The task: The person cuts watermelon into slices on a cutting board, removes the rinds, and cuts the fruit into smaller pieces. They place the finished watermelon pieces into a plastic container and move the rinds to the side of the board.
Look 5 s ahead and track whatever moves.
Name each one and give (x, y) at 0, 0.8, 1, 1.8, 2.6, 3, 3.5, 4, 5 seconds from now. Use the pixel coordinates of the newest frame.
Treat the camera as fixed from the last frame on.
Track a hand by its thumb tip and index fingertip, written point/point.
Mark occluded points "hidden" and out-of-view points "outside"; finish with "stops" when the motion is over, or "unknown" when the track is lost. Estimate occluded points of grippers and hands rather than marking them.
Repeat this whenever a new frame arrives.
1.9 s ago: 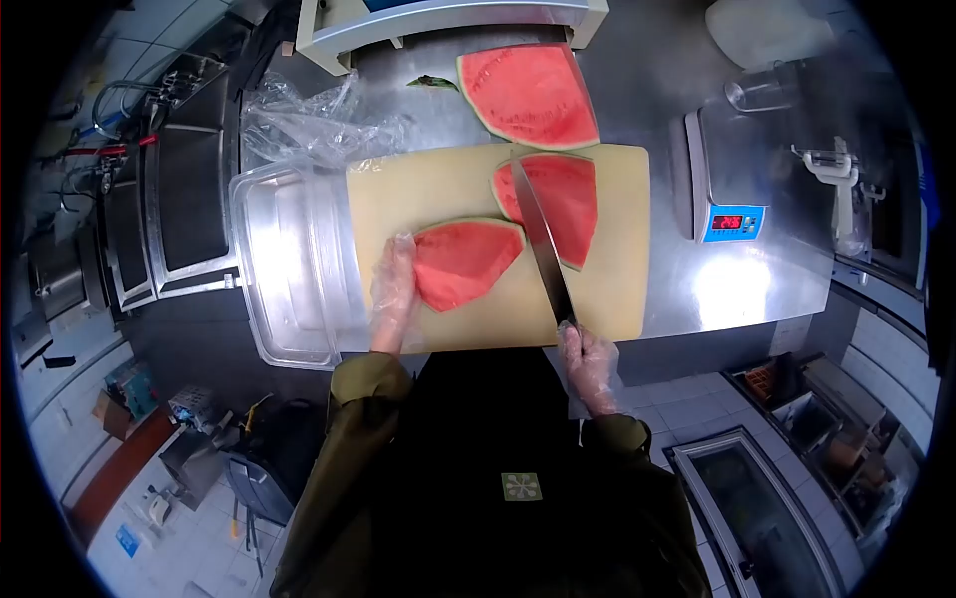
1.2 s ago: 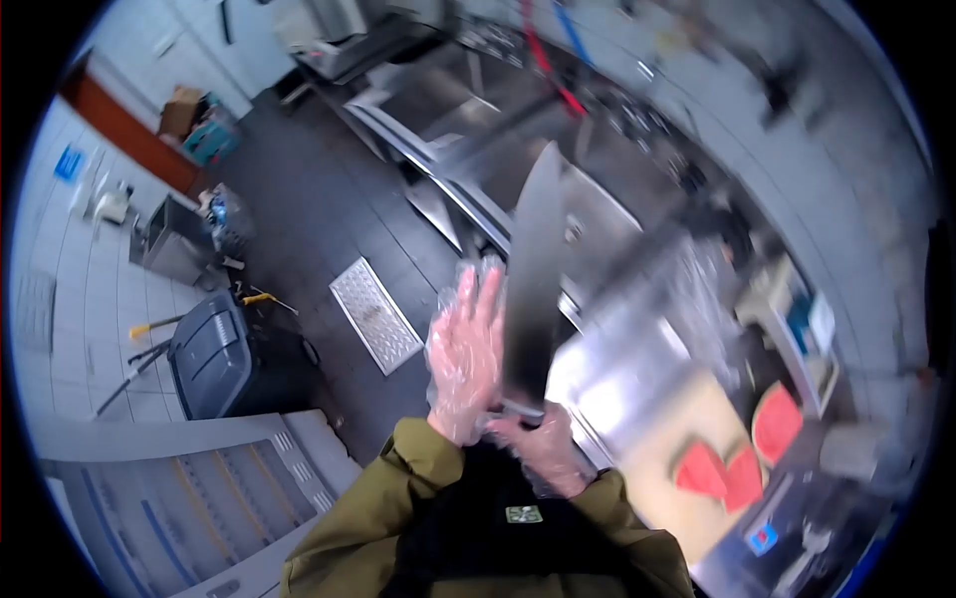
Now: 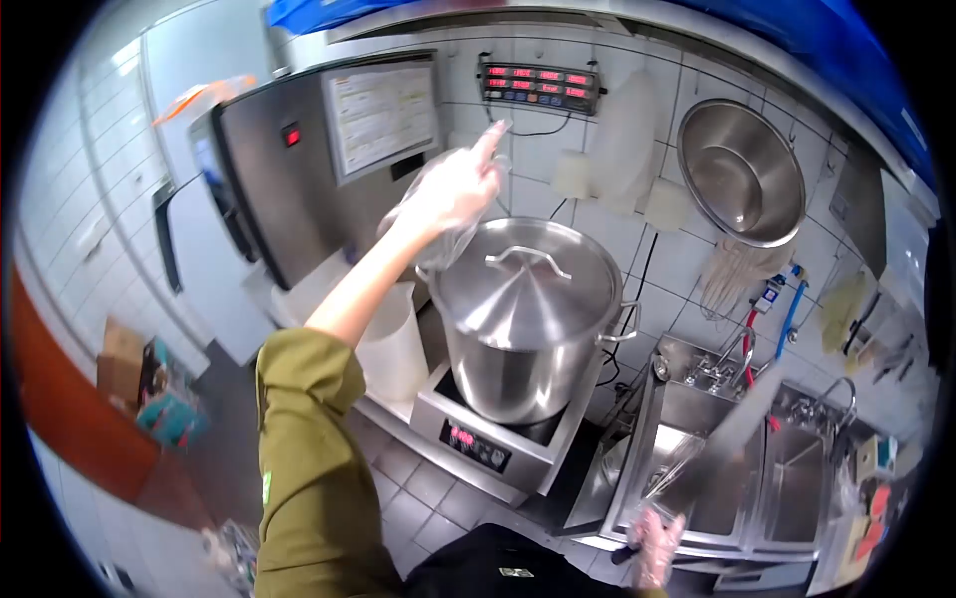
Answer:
large kitchen knife: (717, 456) (672, 516) (644, 538) hidden hidden hidden hidden hidden hidden
left hand: (492, 171)/(496, 127) (563, 117)/(561, 89) (562, 117)/(561, 87) (813, 593)/(828, 585) unknown
right hand: (648, 511)/(659, 510) (586, 500)/(569, 507) (560, 515)/(547, 518) unknown

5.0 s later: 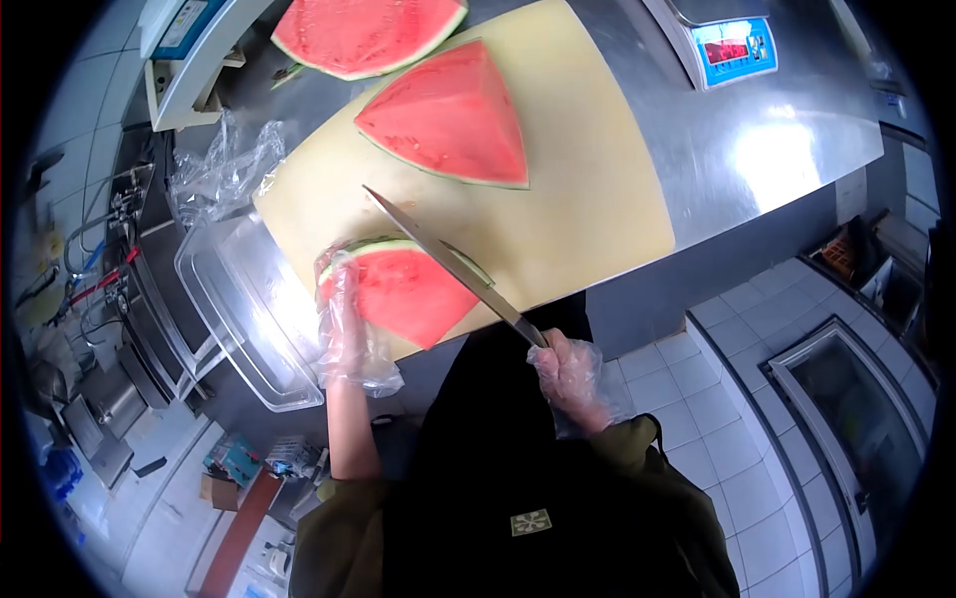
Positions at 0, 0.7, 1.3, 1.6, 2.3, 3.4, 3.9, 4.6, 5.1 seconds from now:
large kitchen knife: (456, 269) (436, 291) (425, 228) (412, 211) (379, 205) (364, 195) (355, 156) (367, 208) (383, 146)
watermelon wedge: (411, 292) (401, 283) (394, 262) (386, 257) (362, 254) (344, 247) (343, 213) (308, 185) (317, 198)
left hand: (341, 265)/(342, 243) (324, 234)/(336, 228) (322, 208)/(342, 205) (316, 201)/(333, 198) (297, 205)/(326, 200) (286, 200)/(330, 199) (350, 260)/(282, 202) (320, 213)/(277, 201) (340, 223)/(291, 193)
right hand: (537, 349)/(543, 350) (522, 354)/(535, 352) (500, 319)/(503, 319) (485, 297)/(495, 309) (450, 276)/(456, 292) (422, 260)/(434, 287) (417, 217)/(443, 272) (393, 239)/(411, 268) (438, 276)/(454, 250)

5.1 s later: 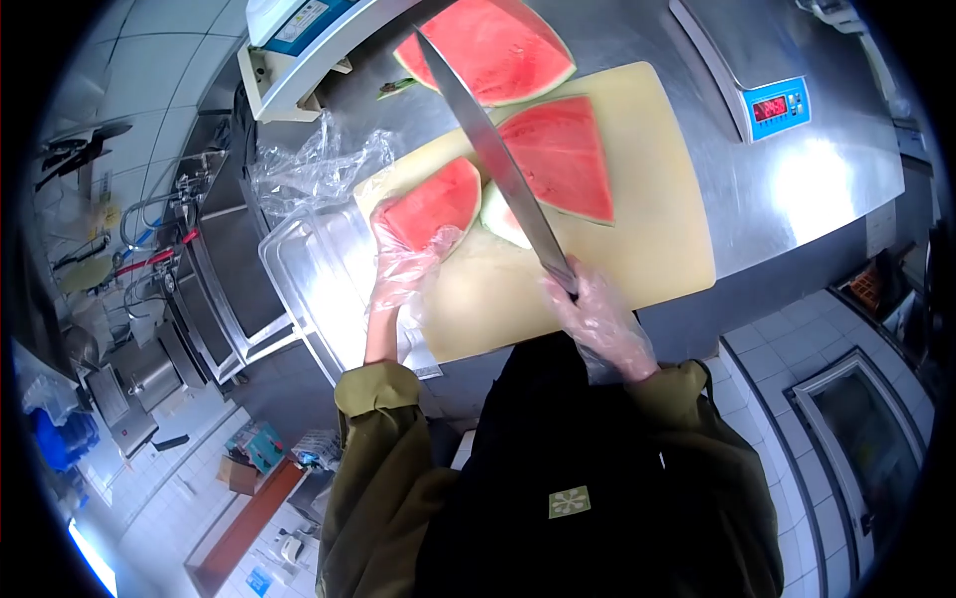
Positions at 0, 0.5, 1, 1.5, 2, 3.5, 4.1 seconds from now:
large kitchen knife: (503, 172) (383, 143) (505, 172) (448, 314) (480, 295) (538, 213) (534, 263)
watermelon wedge: (433, 206) (424, 275) (472, 274) (471, 273) (484, 270) (469, 276) (475, 269)
left hand: (455, 231)/(405, 198) (418, 299)/(421, 281) (444, 308)/(480, 304) (422, 296)/(423, 273) (460, 287)/(465, 267) (437, 282)/(439, 260) (432, 275)/(422, 254)
right hand: (544, 283)/(554, 264) (445, 229)/(440, 214) (562, 283)/(574, 280) (484, 401)/(498, 399) (477, 389)/(492, 386) (565, 301)/(557, 324) (504, 365)/(509, 369)

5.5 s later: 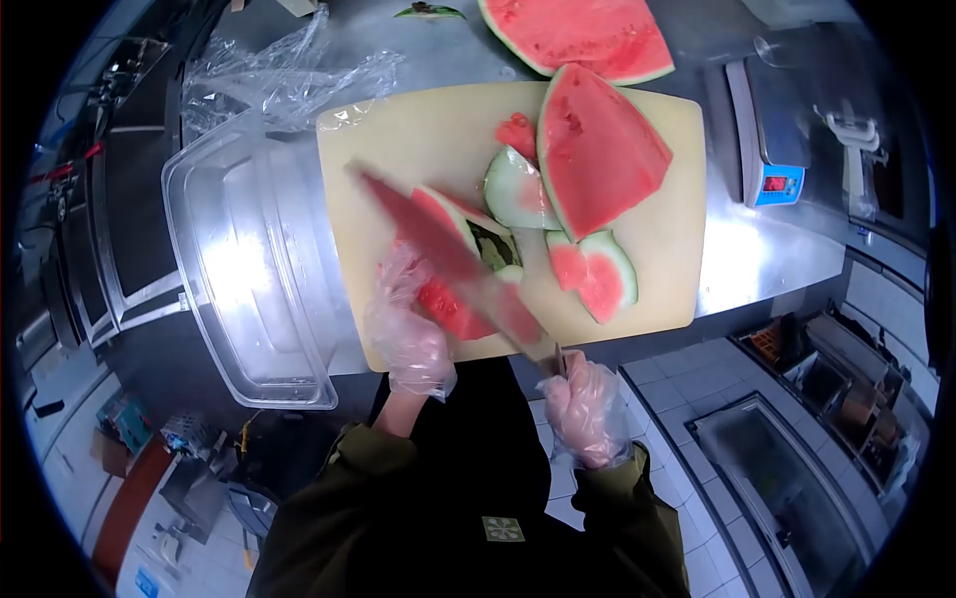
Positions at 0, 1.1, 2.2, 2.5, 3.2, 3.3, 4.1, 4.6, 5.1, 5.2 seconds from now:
large kitchen knife: (466, 277) (462, 249) (468, 236) (482, 209) (542, 187) (535, 232) (448, 251) (442, 184) (434, 207) (433, 208)
watermelon wedge: (456, 269) (448, 267) (438, 270) (443, 268) (454, 235) (449, 237) (438, 250) (439, 251) (442, 266) (441, 267)
angular watermelon rind piece: hidden (493, 256) (512, 189) stops
left hand: (429, 299)/(413, 270) (480, 326)/(432, 288) (473, 321)/(428, 282) (478, 316)/(432, 275) (466, 281)/(423, 240) (474, 283)/(428, 242) (480, 304)/(422, 246) (469, 295)/(431, 261) stops
right hand: (545, 378)/(559, 357) (536, 334)/(554, 327) (525, 343)/(535, 343) (531, 306)/(534, 303) (570, 292)/(562, 292) (572, 292)/(563, 295) (549, 327)/(563, 309) (527, 270)/(555, 270) (545, 269)/(573, 266) (548, 265)/(578, 264)

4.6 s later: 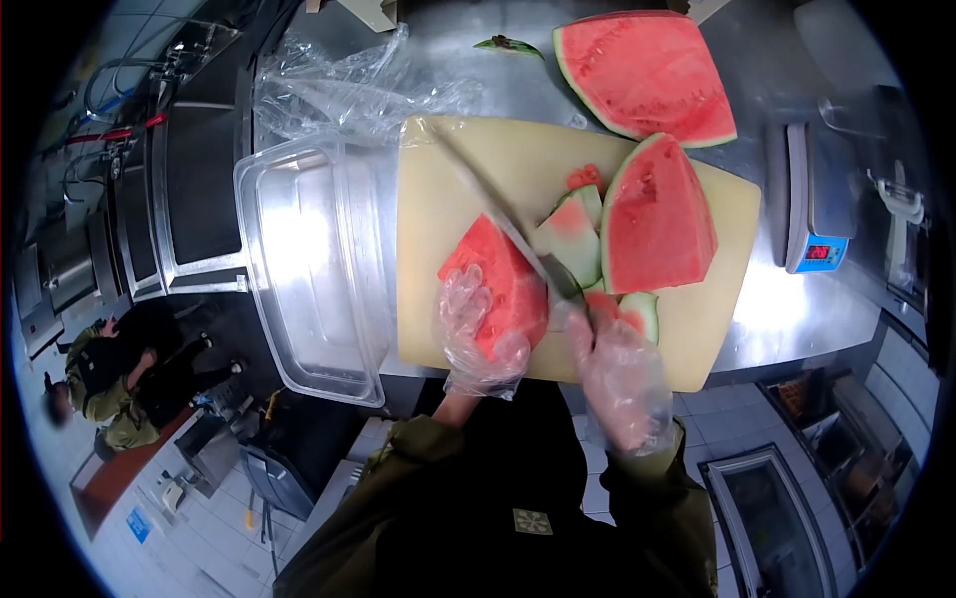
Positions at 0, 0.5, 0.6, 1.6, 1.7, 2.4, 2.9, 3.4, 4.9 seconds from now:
large kitchen knife: (508, 227) (499, 253) (498, 253) (513, 281) (516, 283) (550, 251) (589, 301) (679, 426) (527, 334)
watermelon wedge: (496, 281) (497, 296) (496, 296) (468, 289) (459, 292) (488, 278) (498, 287) (498, 287) (476, 319)
left hand: (519, 332)/(489, 298) (522, 331)/(488, 294) (520, 332)/(487, 296) (505, 355)/(483, 314) (493, 362)/(481, 327) (537, 349)/(532, 321) (573, 370)/(592, 358) (619, 302)/(617, 282) (495, 366)/(470, 317)
right hand: (574, 319)/(598, 320) (589, 325)/(614, 324) (593, 322)/(618, 324) (561, 389)/(574, 380) (564, 386)/(579, 374) (591, 361)/(599, 378) (615, 399)/(628, 399) (683, 499)/(689, 504) (548, 434)/(539, 431)

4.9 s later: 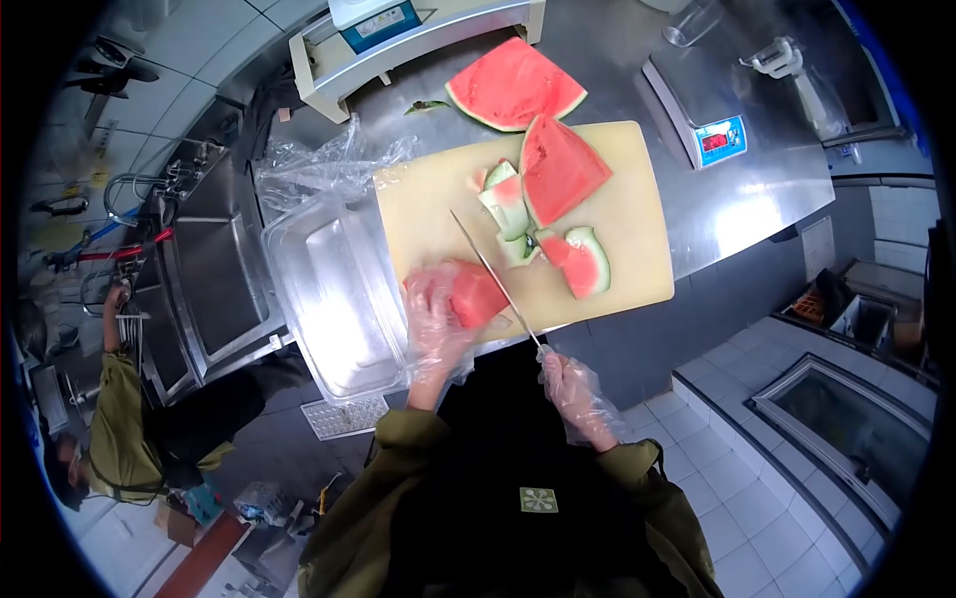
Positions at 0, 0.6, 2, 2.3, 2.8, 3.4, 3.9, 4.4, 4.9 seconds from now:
large kitchen knife: (500, 284) (500, 280) (495, 280) (480, 277) (481, 288) (468, 282) (464, 280) (464, 281) (455, 287)
left hand: (485, 314)/(451, 272) (477, 316)/(430, 279) (449, 322)/(425, 290) (452, 320)/(426, 293) (446, 318)/(431, 296) (433, 321)/(425, 307) (435, 318)/(432, 311) stops
right hand: (547, 355)/(544, 366) (540, 354)/(539, 370) (521, 357)/(522, 382) (510, 347)/(519, 370) (511, 364)/(513, 382) (501, 359)/(510, 381) (494, 352)/(505, 371) (493, 344)/(505, 367) (488, 356)/(497, 376)

